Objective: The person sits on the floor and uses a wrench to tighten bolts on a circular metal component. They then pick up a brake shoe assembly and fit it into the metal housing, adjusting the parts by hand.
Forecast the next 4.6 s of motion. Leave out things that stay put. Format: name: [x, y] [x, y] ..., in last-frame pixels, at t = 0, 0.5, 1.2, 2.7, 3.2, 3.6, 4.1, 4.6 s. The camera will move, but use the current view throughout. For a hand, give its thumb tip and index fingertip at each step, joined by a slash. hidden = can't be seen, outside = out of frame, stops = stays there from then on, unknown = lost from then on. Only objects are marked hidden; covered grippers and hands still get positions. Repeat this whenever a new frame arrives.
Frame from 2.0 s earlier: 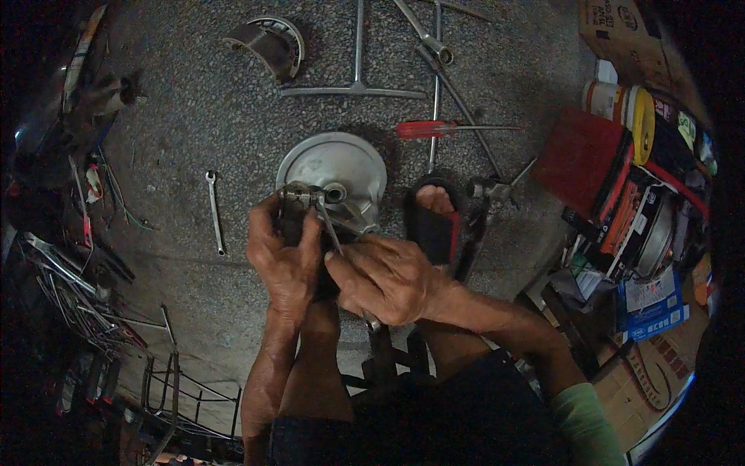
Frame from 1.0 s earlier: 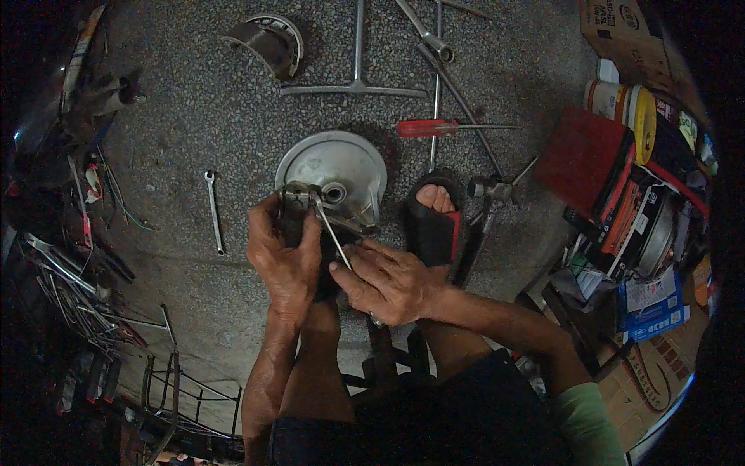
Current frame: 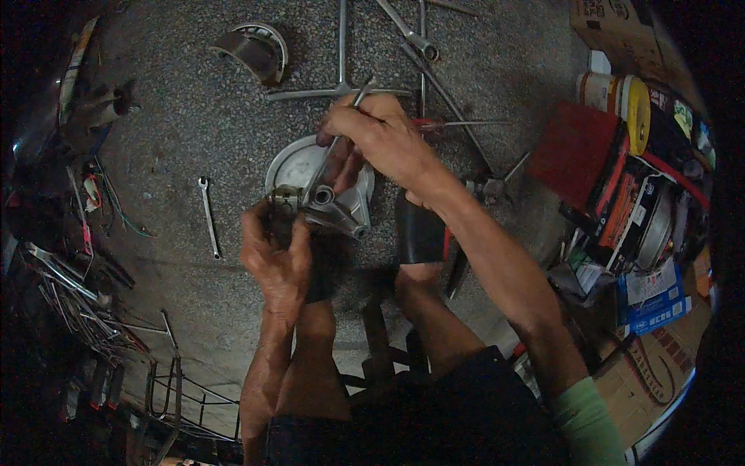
long silver combination wrench: [338, 139] [346, 248] [331, 253] [326, 265] [321, 131] [378, 154] [338, 257] [332, 262]
right hand: [332, 122]/[329, 142] [342, 261]/[326, 238] [319, 273]/[319, 254] [326, 287]/[313, 262] [303, 134]/[312, 146] [364, 155]/[360, 156] [335, 275]/[319, 248] [333, 283]/[319, 257]

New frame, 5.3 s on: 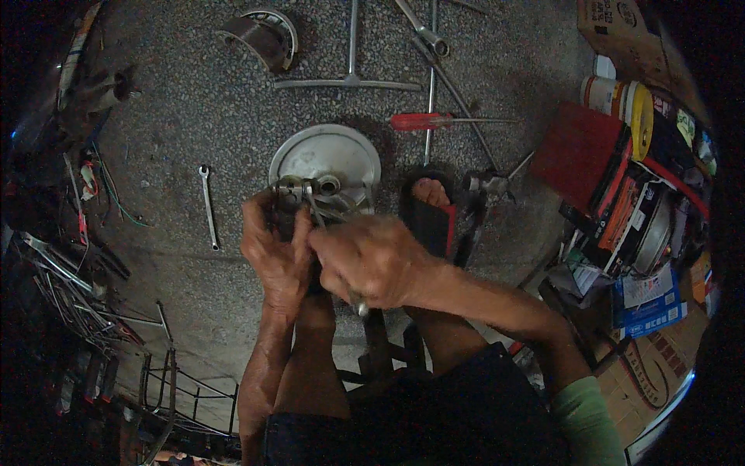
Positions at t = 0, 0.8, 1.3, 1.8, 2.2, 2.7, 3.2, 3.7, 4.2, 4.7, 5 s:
long silver combination wrench: [332, 248] [387, 142] [336, 251] [313, 178] [347, 126] [347, 244] [340, 260] [321, 223] [319, 119] [365, 212] [352, 249]
right hand: [324, 269]/[318, 240] [379, 132]/[368, 140] [333, 271]/[322, 247] [300, 188]/[314, 176] [344, 101]/[341, 124] [331, 247]/[325, 229] [332, 275]/[323, 244] [313, 232]/[311, 213] [307, 114]/[317, 135] [344, 213]/[339, 194] [341, 251]/[325, 226]

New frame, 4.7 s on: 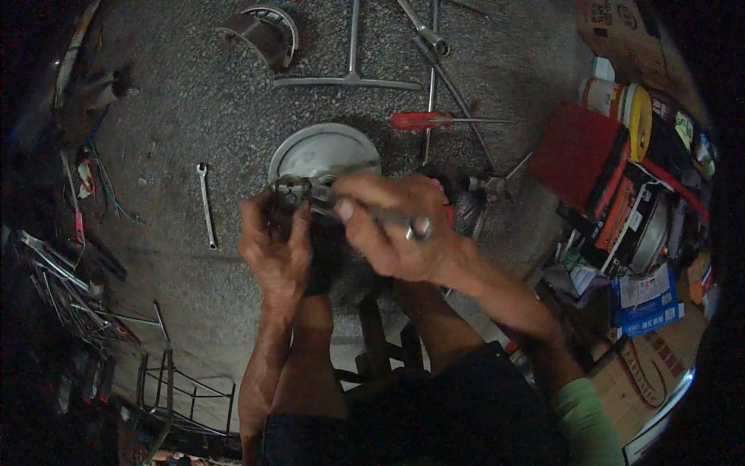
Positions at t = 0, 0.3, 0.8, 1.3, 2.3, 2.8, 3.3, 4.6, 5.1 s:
long silver combination wrench: [364, 212] [350, 249] [339, 254] [346, 254] [329, 121] [375, 182] [345, 254] [334, 123] [370, 168]
right hand: [343, 212]/[338, 193] [340, 251]/[324, 225] [331, 262]/[320, 235] [338, 268]/[329, 238] [319, 123]/[324, 139] [349, 179]/[345, 171] [329, 259]/[316, 228] [317, 129]/[321, 135] [346, 168]/[348, 167]

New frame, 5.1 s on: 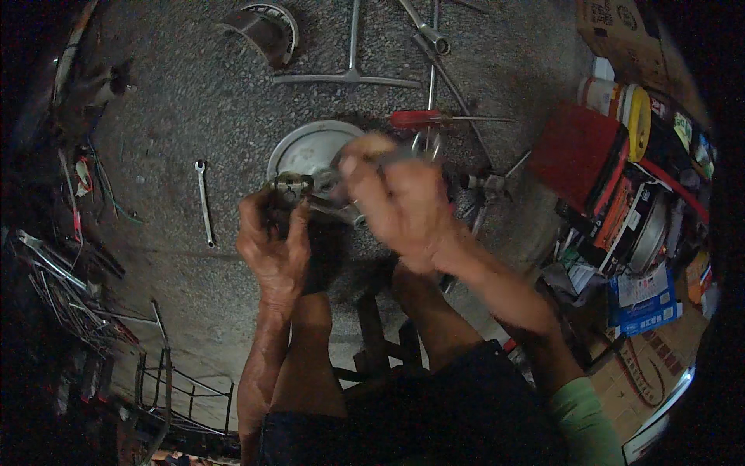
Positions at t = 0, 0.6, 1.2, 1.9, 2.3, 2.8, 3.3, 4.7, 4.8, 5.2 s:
long silver combination wrench: [372, 164] [326, 152] [391, 123] [316, 252] [318, 219] [326, 115] [357, 216] [348, 230] [334, 245] [319, 131]
right hand: [348, 164]/[350, 163] [305, 187]/[304, 166] [371, 124]/[360, 138] [311, 252]/[297, 228] [305, 234]/[301, 201] [315, 108]/[321, 128] [333, 217]/[335, 204] [326, 232]/[318, 210] [320, 247]/[310, 221] [300, 151]/[312, 151]

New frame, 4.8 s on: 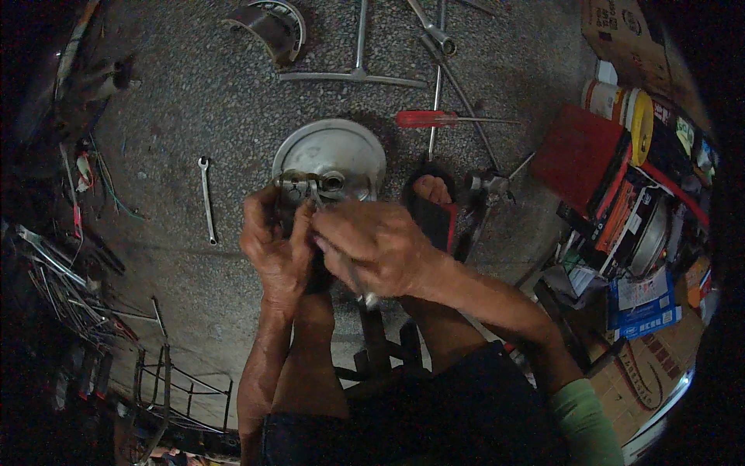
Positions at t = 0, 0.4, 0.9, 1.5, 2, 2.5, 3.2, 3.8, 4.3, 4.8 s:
long silver combination wrench: [339, 245] [324, 130] [382, 104] [338, 244] [341, 119] [355, 224] [332, 118] [392, 102] [350, 234] [335, 257]
right hand: [324, 246]/[315, 220] [306, 150]/[317, 150] [363, 94]/[355, 120] [327, 246]/[318, 220] [330, 112]/[335, 129] [334, 218]/[327, 200] [314, 131]/[323, 142] [378, 94]/[368, 112] [333, 234]/[321, 212] [325, 275]/[310, 229]

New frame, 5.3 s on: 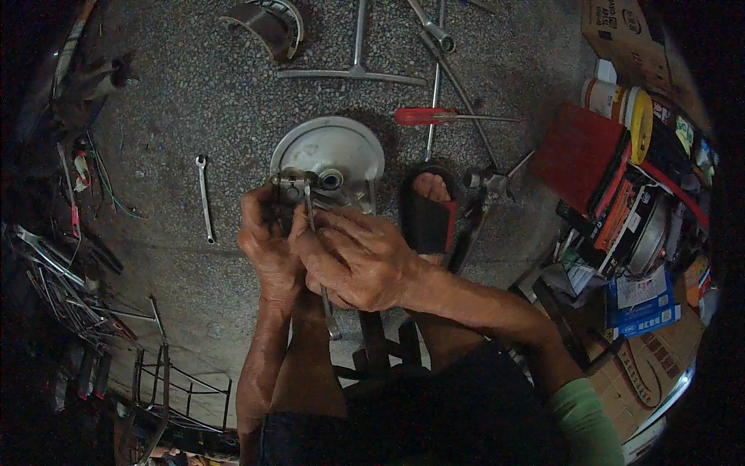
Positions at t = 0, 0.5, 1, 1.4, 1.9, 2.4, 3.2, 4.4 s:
long silver combination wrench: [318, 259] [299, 249] [327, 252] [303, 212] [282, 197] [307, 121] [326, 116] [332, 115]
left hand: [302, 203]/[275, 189] [298, 207]/[272, 190] [304, 202]/[278, 189] [303, 204]/[271, 193] [284, 203]/[274, 200] [303, 201]/[279, 186] [307, 199]/[277, 184] [307, 196]/[276, 184]
right hand: [318, 273]/[302, 234] [309, 258]/[291, 226] [320, 267]/[311, 235] [302, 218]/[309, 214] [271, 212]/[303, 201] [287, 137]/[306, 149] [285, 63]/[300, 67] [289, 72]/[312, 70]

